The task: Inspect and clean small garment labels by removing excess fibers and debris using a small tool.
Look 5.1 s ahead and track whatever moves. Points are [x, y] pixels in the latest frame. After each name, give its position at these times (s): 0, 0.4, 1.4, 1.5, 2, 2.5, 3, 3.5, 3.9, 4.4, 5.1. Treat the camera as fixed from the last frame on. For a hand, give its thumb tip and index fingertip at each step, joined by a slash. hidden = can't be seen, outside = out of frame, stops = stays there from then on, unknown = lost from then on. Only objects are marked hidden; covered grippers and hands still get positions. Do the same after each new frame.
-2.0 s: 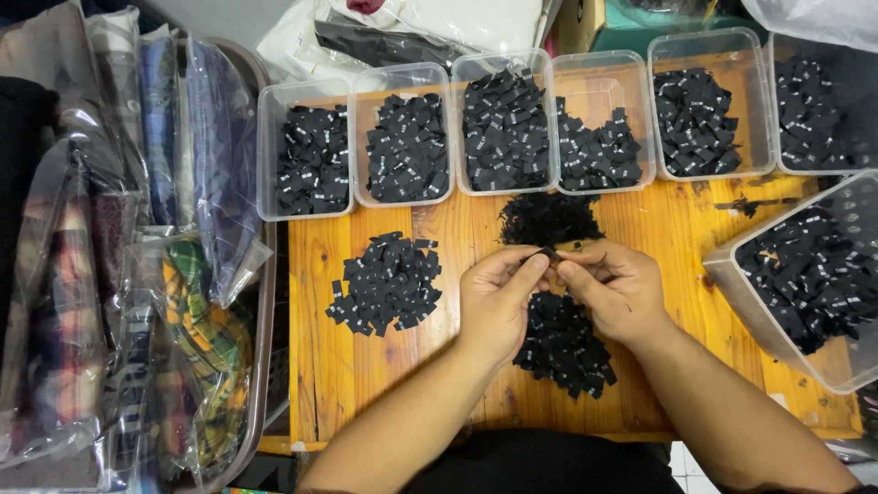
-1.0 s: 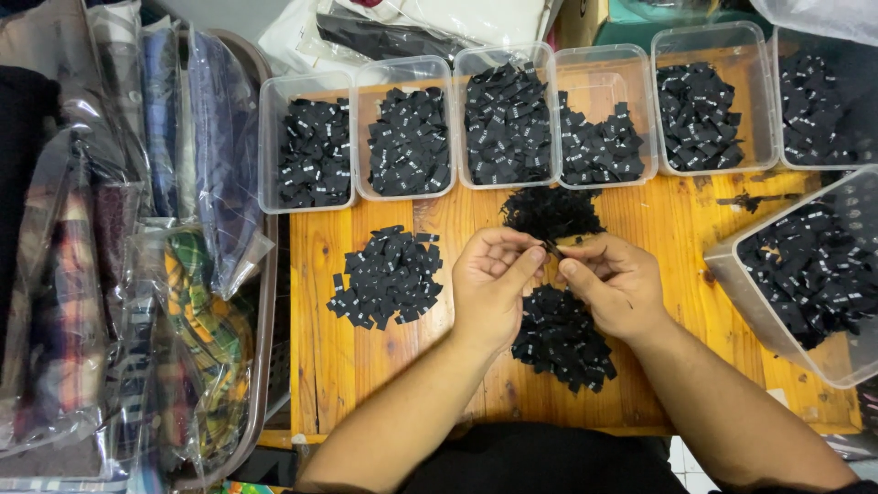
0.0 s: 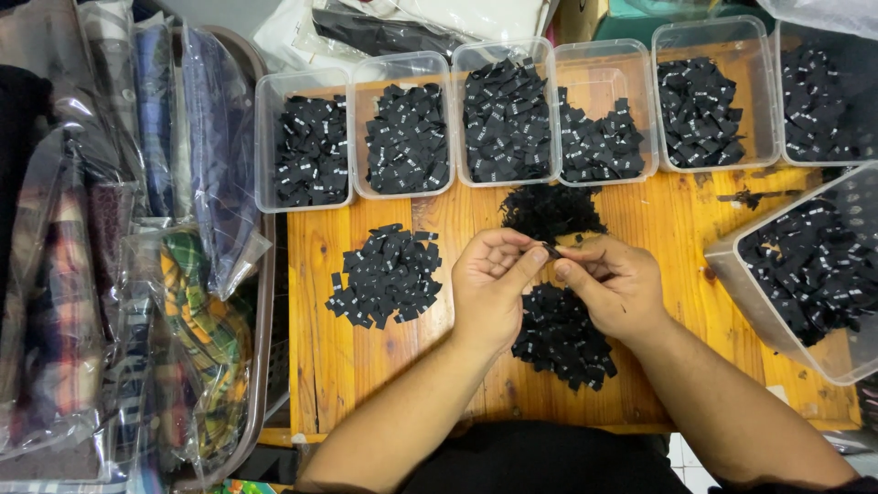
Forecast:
small black thread snips: [565, 257] [576, 243] [604, 256] [599, 259] [599, 249] [595, 256] [598, 256] [588, 263] [604, 254] stops
small black garment label: [545, 247] [540, 241] [551, 257] [551, 260] [553, 257] [556, 257] [553, 249] [553, 254] stops
left hand: [542, 250]/[524, 240] [530, 245]/[523, 231] [543, 271]/[548, 243] [540, 268]/[548, 245] [549, 268]/[553, 242] [555, 263]/[547, 253] [546, 256]/[552, 240] [546, 256]/[548, 239] [545, 259]/[545, 248] [553, 264]/[550, 254] [548, 256]/[552, 249]
right hand: [560, 262]/[559, 252] [578, 250]/[574, 239] [569, 255]/[572, 238] [564, 259]/[566, 247] [568, 263]/[570, 258] [562, 263]/[563, 252] [564, 259]/[565, 250] [547, 274]/[550, 260] [569, 262]/[565, 252] [562, 263]/[564, 254] [565, 251]/[566, 245]

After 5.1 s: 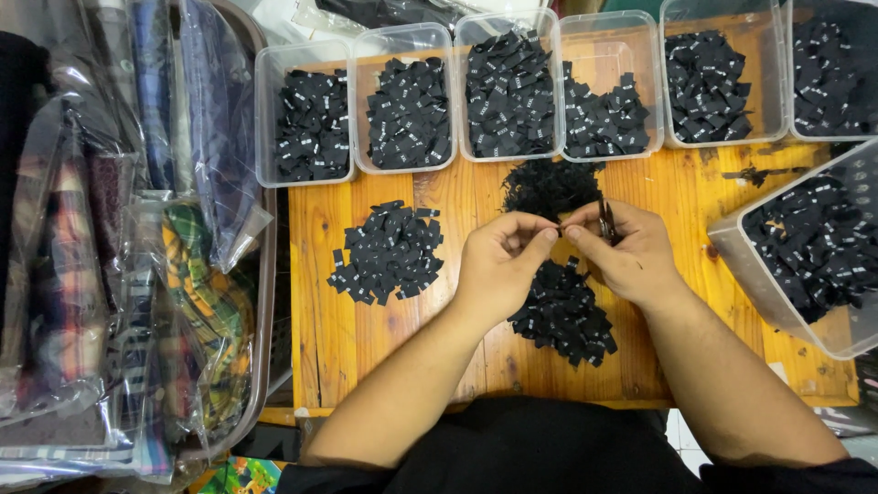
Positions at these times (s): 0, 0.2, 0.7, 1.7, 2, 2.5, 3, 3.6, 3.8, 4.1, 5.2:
small black thread snips: [606, 224] [586, 223] [560, 234] [565, 237] [568, 231] [599, 229] [596, 249] [598, 246] [614, 228] [606, 230] [570, 236]
small black garment label: [560, 229] [550, 220] [538, 221] [546, 226] [548, 224] [557, 227] [555, 226] [550, 221] [557, 229] [561, 235] [540, 226]
left hand: [549, 230]/[553, 223] [538, 223]/[543, 218] [526, 222]/[532, 217] [539, 228]/[544, 225] [538, 226]/[541, 222] [552, 231]/[551, 213] [547, 231]/[532, 214] [549, 228]/[537, 208] [553, 236]/[542, 209] [555, 239]/[546, 210] [536, 228]/[537, 223]
right hand: [567, 226]/[567, 220] [585, 219]/[565, 211] [555, 242]/[551, 227] [553, 240]/[555, 227] [562, 232]/[562, 226] [563, 240]/[567, 220] [558, 240]/[565, 234] [562, 244]/[566, 238] [576, 233]/[574, 223] [568, 238]/[570, 231] [570, 241]/[564, 226]

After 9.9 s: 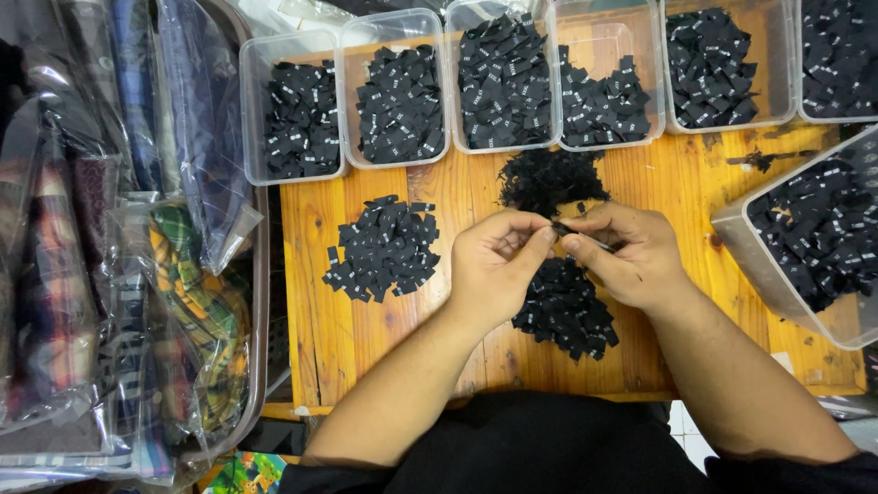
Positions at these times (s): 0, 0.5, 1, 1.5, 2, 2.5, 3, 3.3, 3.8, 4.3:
small black thread snips: [579, 235] [577, 231] [577, 232] [579, 232] [579, 234] [588, 210] [602, 191] [604, 181] [608, 198] [624, 190]
small black garment label: [554, 225] [554, 224] [554, 226] [553, 223] [554, 226] [553, 223] [552, 223] [553, 229] [500, 211] hidden
left hand: [549, 228]/[550, 221] [546, 229]/[549, 221] [548, 229]/[550, 221] [546, 228]/[548, 220] [547, 230]/[547, 223] [548, 228]/[553, 218] [528, 225]/[552, 213] [526, 225]/[554, 218] [490, 220]/[502, 202] [401, 250]/[411, 237]
right hand: [568, 238]/[567, 228] [573, 231]/[571, 225] [567, 233]/[563, 224] [568, 233]/[569, 226] [565, 233]/[566, 226] [585, 215]/[584, 207] [603, 192]/[599, 180] [602, 187]/[626, 156] [586, 192]/[600, 175] [605, 184]/[635, 135]

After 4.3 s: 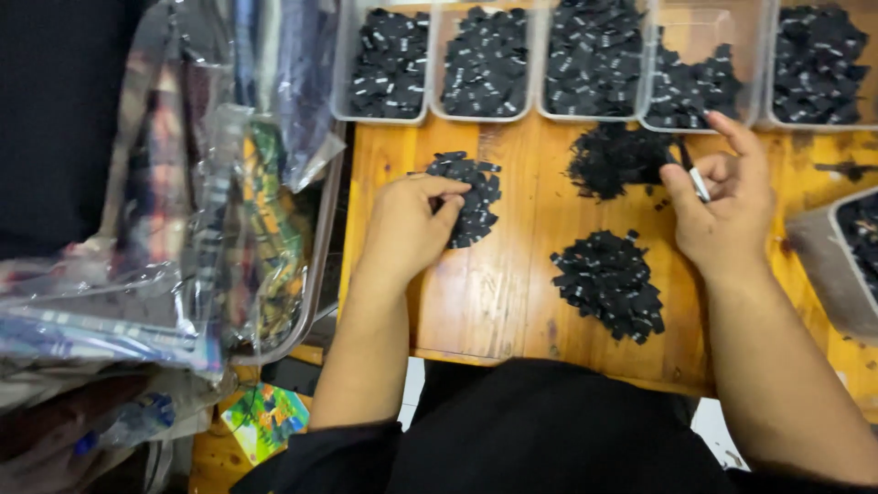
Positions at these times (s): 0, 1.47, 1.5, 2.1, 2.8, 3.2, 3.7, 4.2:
small black thread snips: [691, 173] [666, 155] [665, 155] [639, 220] [647, 211] [664, 203] [631, 208] [632, 215]
small black garment label: hidden hidden hidden [586, 230] [611, 217] [605, 202] [609, 193] [614, 195]
left hand: [456, 197]/[468, 187] [562, 246]/[572, 229] [563, 247]/[574, 231] [571, 249]/[589, 221] [608, 217]/[615, 208] [597, 205]/[602, 191] [605, 197]/[607, 185] [609, 200]/[610, 191]
right hand: [671, 165]/[715, 117] [666, 161]/[668, 145] [667, 161]/[668, 145] [604, 231]/[605, 216] [612, 220]/[617, 219] [632, 208]/[629, 199] [635, 215]/[613, 182] [630, 230]/[635, 208]

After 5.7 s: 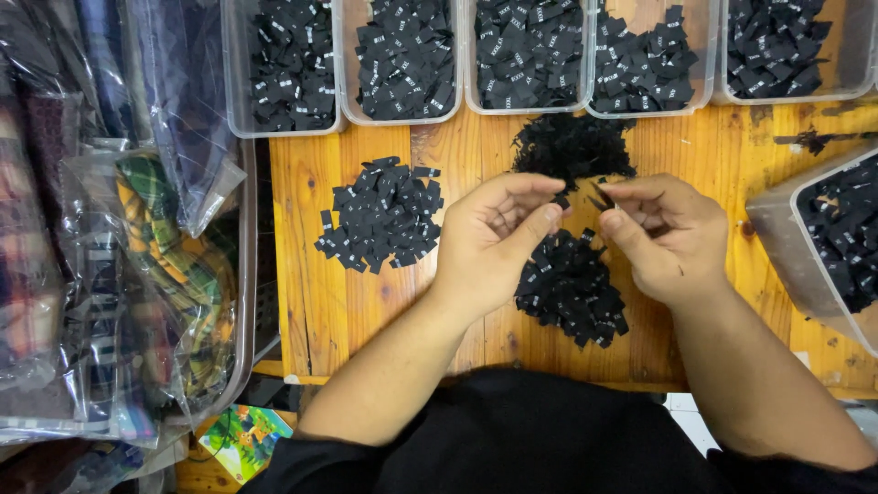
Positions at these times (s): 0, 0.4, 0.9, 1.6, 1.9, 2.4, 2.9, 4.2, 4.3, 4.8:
small black thread snips: [605, 202] [612, 190] [608, 205] [621, 226] [623, 225] [590, 217] [587, 222] [584, 219] [585, 218] [628, 176]
small black garment label: [561, 200] [551, 210] [569, 216] [580, 222] [584, 226] [565, 208] stops
left hand: [559, 214]/[562, 186] [557, 218]/[561, 192] [565, 225]/[559, 215] [576, 229]/[565, 218] [584, 229]/[579, 207] [559, 213]/[561, 201] [563, 213]/[565, 201] [564, 211]/[565, 202] [561, 210]/[564, 200] [546, 207]/[569, 200]
right hand: [605, 215]/[610, 191] [613, 199]/[612, 176] [614, 215]/[603, 189] [590, 227]/[591, 213] [591, 227]/[592, 216] [599, 221]/[588, 201] [583, 224]/[581, 209] [579, 221]/[578, 210] [580, 220]/[578, 209] [635, 182]/[626, 172]

